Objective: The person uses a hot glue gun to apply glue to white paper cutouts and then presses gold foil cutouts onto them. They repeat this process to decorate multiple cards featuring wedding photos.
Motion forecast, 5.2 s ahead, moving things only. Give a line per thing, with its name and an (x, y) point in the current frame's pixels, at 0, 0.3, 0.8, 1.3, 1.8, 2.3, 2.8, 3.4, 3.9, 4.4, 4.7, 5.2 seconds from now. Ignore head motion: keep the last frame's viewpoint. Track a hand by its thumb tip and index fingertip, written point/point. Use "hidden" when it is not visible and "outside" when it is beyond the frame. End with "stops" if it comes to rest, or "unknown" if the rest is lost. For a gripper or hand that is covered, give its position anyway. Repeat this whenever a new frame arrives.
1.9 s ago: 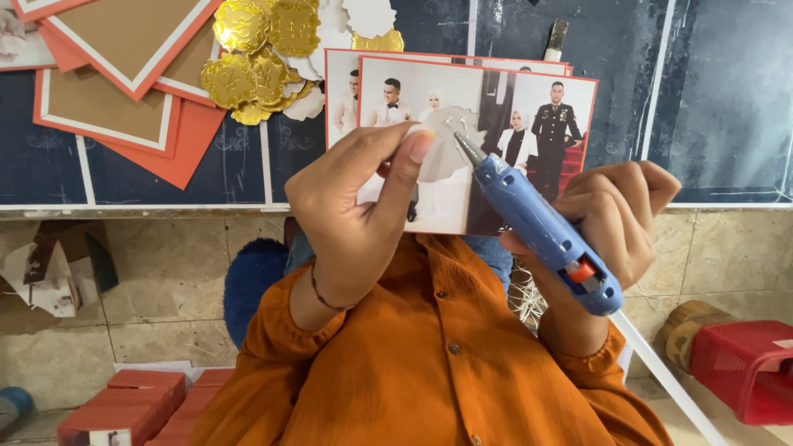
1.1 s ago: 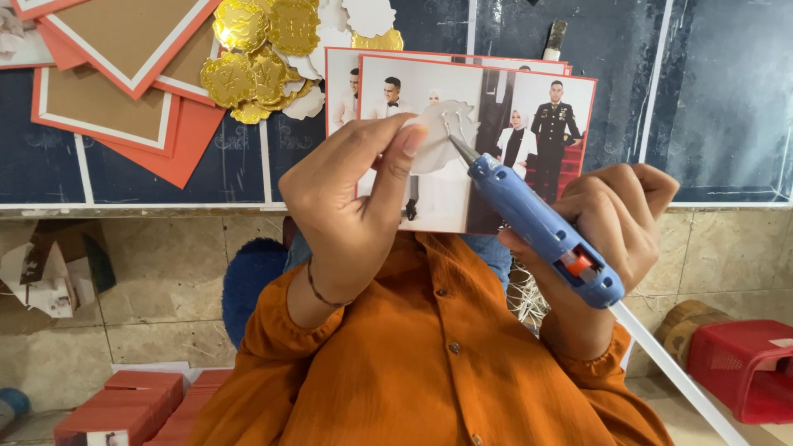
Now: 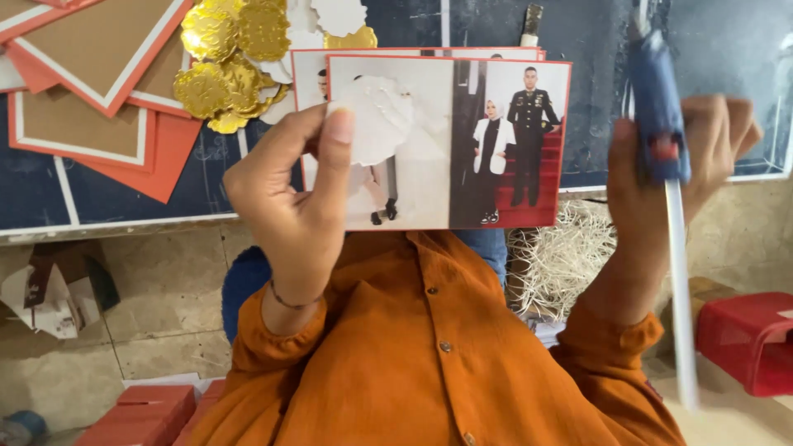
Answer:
blue hot glue gun: (655, 102) (618, 62) (591, 69) stops
gold foil seal with white back: (373, 119) (384, 116) (403, 120) (420, 129) (443, 120) (457, 132) (461, 133) (456, 147) (452, 148) stops
left hand: (337, 119)/(348, 135) (352, 122)/(358, 128) (379, 138)/(359, 123) (403, 158)/(341, 118) (394, 132)/(368, 107) (413, 133)/(405, 131) (421, 131)/(413, 131) (431, 146)/(410, 154) (432, 143)/(414, 155) (435, 146)/(406, 163) stops
right hand: (621, 115)/(665, 138) (610, 102)/(637, 80) (644, 85)/(653, 57) (413, 168)/(421, 163) (482, 130)/(488, 132) (497, 134)/(502, 134) (482, 141)/(497, 151) (475, 151)/(483, 152) (470, 151)/(483, 154) (467, 150)/(481, 154) (465, 153)/(482, 157) (467, 153)/(482, 160)

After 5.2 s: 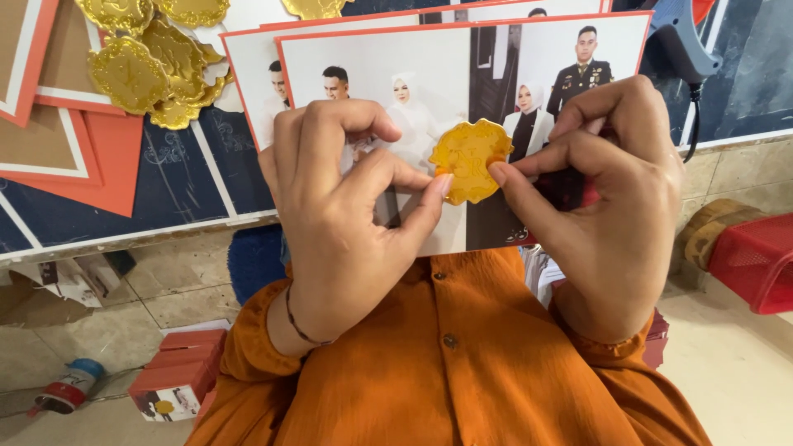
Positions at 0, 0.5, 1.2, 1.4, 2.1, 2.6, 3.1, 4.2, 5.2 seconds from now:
blue hot glue gun: (678, 25) (678, 25) (678, 25) (678, 25) (678, 25) (678, 25) (678, 25) (678, 25) outside
gold foil seal with white back: (471, 161) (469, 160) (466, 163) (465, 158) (462, 145) outside hidden hidden hidden
gold foil seal with white back: hidden hidden hidden hidden hidden hidden outside (470, 331) (673, 296)
red-bordered wedding photo card: (466, 139) (466, 139) (466, 139) (466, 139) (468, 144) outside hidden hidden hidden
left hand: (449, 163)/(412, 194) (446, 169)/(410, 195) (456, 173)/(358, 54) (616, 172)/outside (469, 123)/outside outside outside (426, 371)/(439, 322) (642, 294)/(645, 292)
right hand: (494, 155)/(515, 166) (491, 150)/(514, 162) (496, 149)/(500, 151) (669, 128)/(667, 89) (568, 175)/(583, 150) outside (779, 8)/outside (529, 292)/(540, 291) (700, 51)/(746, 1)

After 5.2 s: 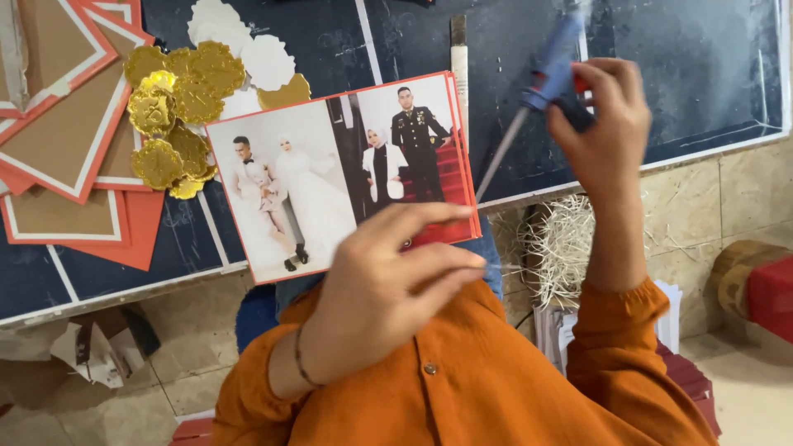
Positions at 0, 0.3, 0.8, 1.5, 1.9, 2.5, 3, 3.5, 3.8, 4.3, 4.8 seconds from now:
blue hot glue gun: (556, 68) (728, 103) (707, 137) (620, 67) (535, 181) (466, 234) (471, 228) (459, 238) (463, 244) (464, 236) (470, 241)
gold foil seal with white back: (498, 265) (606, 280) (617, 315) (518, 277) (327, 193) (309, 202) (306, 196) (286, 191) (269, 193) (291, 201) (303, 205)
left hand: (477, 267)/(478, 264) (595, 279)/(595, 268) (575, 308)/(590, 294) (481, 280)/(484, 256) (293, 206)/(313, 195) (277, 215)/(294, 204) (274, 209)/(287, 198) (253, 205)/(265, 198) (228, 207)/(247, 201) (252, 214)/(267, 206) (266, 214)/(278, 207)
right hand: (559, 106)/(571, 70) (653, 128)/(684, 119) (650, 151)/(664, 145) (585, 75)/(630, 51) (510, 230)/(523, 165) (423, 274)/(456, 235) (427, 271)/(471, 230) (413, 272)/(469, 245) (421, 277)/(466, 249) (413, 272)/(458, 237) (418, 263)/(467, 243)

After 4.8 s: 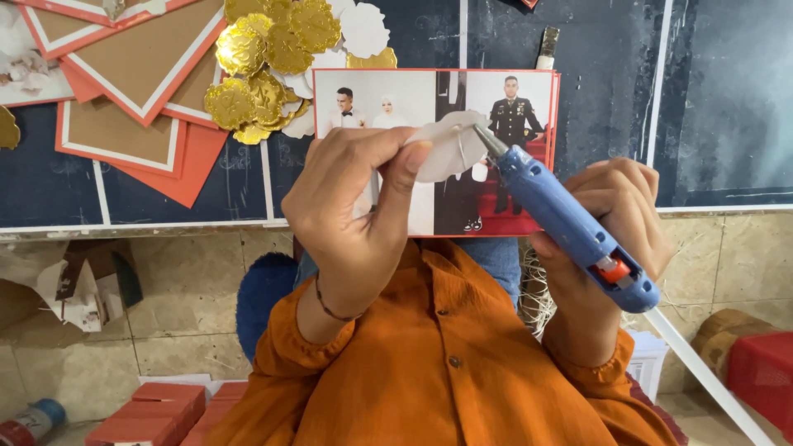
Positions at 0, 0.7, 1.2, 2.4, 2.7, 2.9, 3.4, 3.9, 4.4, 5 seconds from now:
blue hot glue gun: (571, 223) (559, 234) (593, 251) (654, 262) (658, 122) (616, 102) (601, 91) stops
gold foil seal with white back: (446, 146) (440, 139) (426, 137) (411, 197) (387, 162) (389, 147) (440, 144) (460, 137) (440, 148) (435, 148)
left hand: (414, 146)/(413, 145) (404, 139)/(399, 135) (392, 137)/(388, 133) (379, 202)/(379, 196) (358, 160)/(361, 159) (361, 152)/(364, 145) (423, 159)/(386, 109) (405, 136)/(402, 137) (403, 142)/(396, 154) (402, 141)/(394, 155)
right hand: (533, 228)/(567, 225) (523, 241)/(564, 243) (552, 266)/(566, 245) (630, 277)/(674, 232) (643, 166)/(664, 144) (614, 143)/(634, 116) (437, 201)/(468, 170) (481, 154)/(500, 140) (462, 144)/(475, 141) (453, 142)/(467, 140)

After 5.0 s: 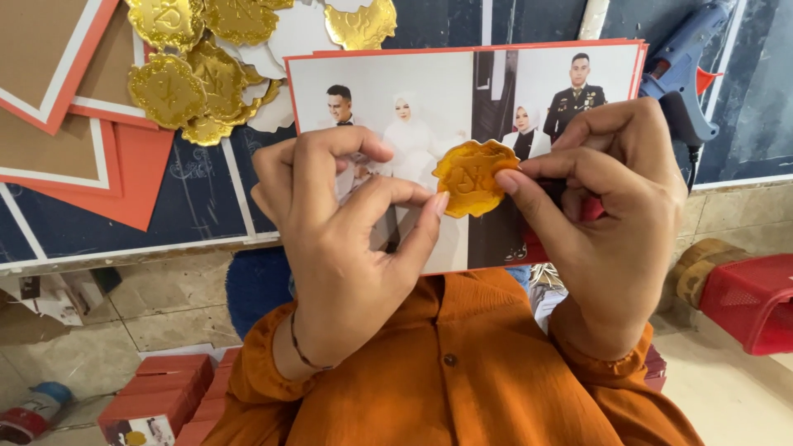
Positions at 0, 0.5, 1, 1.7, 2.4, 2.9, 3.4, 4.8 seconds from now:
gold foil seal with white back: (476, 177) (473, 176) (471, 173) (481, 170) (485, 183) (535, 177) hidden hidden
gold foil seal with white back: hidden hidden hidden hidden hidden hidden outside (516, 254)
red-bordered wedding photo card: (468, 161) (468, 161) (468, 161) (468, 161) (466, 142) (538, 169) outside hidden
left hand: (436, 179)/(425, 198) (440, 178)/(419, 204) (435, 179)/(416, 208) (557, 108)/outside (628, 172)/(626, 10) (222, 6)/outside outside (514, 289)/(479, 290)
right hand: (498, 163)/(517, 159) (492, 161)/(516, 161) (487, 160)/(516, 169) (553, 164)/(542, 153) (584, 184)/(615, 164) (662, 191)/(667, 186) outside (591, 249)/(554, 232)

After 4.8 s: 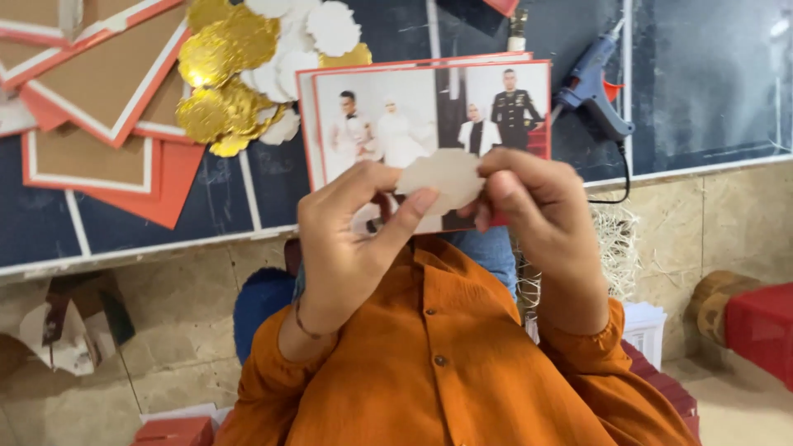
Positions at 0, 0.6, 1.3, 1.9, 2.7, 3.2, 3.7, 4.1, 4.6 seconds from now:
blue hot glue gun: (591, 81) (617, 76) (720, 94) (680, 110) (638, 108) (681, 174) (569, 234) (566, 228) (560, 236)
gold foil seal with white back: (440, 181) (598, 233) (676, 251) (679, 268) (671, 285) (482, 164) (438, 161) (435, 162) (408, 151)
left hand: (431, 191)/(410, 199) (576, 231)/(580, 227) (652, 256)/(651, 247) (655, 276)/(649, 268) (641, 290)/(644, 275) (465, 185)/(455, 187) (427, 182)/(419, 183) (424, 180)/(414, 183) (394, 173)/(388, 174)
right hand: (495, 176)/(478, 179) (609, 118)/(634, 82) (664, 131)/(686, 102) (617, 156)/(645, 119) (594, 146)/(611, 115) (658, 185)/(684, 139) (528, 255)/(560, 223) (526, 248)/(562, 223) (520, 250)/(554, 228)

